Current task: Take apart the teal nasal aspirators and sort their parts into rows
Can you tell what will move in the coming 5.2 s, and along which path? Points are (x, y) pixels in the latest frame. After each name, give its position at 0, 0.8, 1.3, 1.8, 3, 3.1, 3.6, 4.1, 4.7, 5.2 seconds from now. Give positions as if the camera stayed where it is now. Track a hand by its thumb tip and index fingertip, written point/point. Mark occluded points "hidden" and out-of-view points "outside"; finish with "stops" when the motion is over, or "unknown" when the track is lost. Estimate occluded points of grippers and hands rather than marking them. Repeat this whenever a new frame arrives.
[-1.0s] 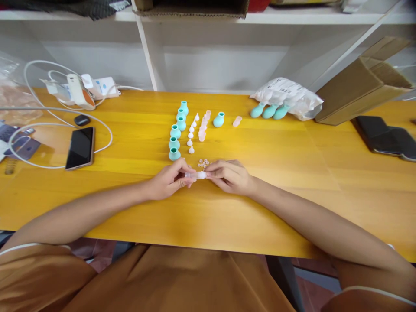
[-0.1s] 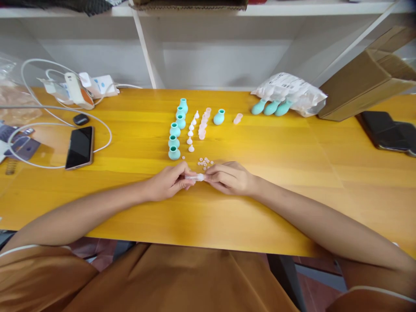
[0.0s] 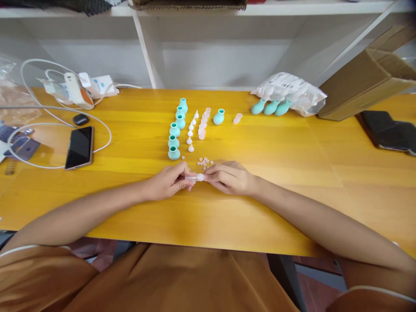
teal aspirator bulb: (219, 118) (219, 118) (219, 118) (219, 118) (219, 118) (219, 118) (219, 118) (219, 118) (219, 118) (228, 118)
left hand: (194, 182)/(186, 181) (197, 183)/(185, 181) (196, 185)/(187, 183) (193, 187)/(191, 177) (195, 187)/(193, 182) (196, 186)/(193, 181) (195, 180)/(194, 179) (193, 183)/(195, 182) stops
right hand: (207, 180)/(209, 183) (206, 184)/(209, 186) (207, 185)/(208, 187) (203, 181)/(204, 180) (220, 165)/(210, 162) (217, 165)/(211, 164) (213, 164)/(214, 164) (214, 163)/(211, 162) (219, 137)/(214, 118) (222, 131)/(223, 119)

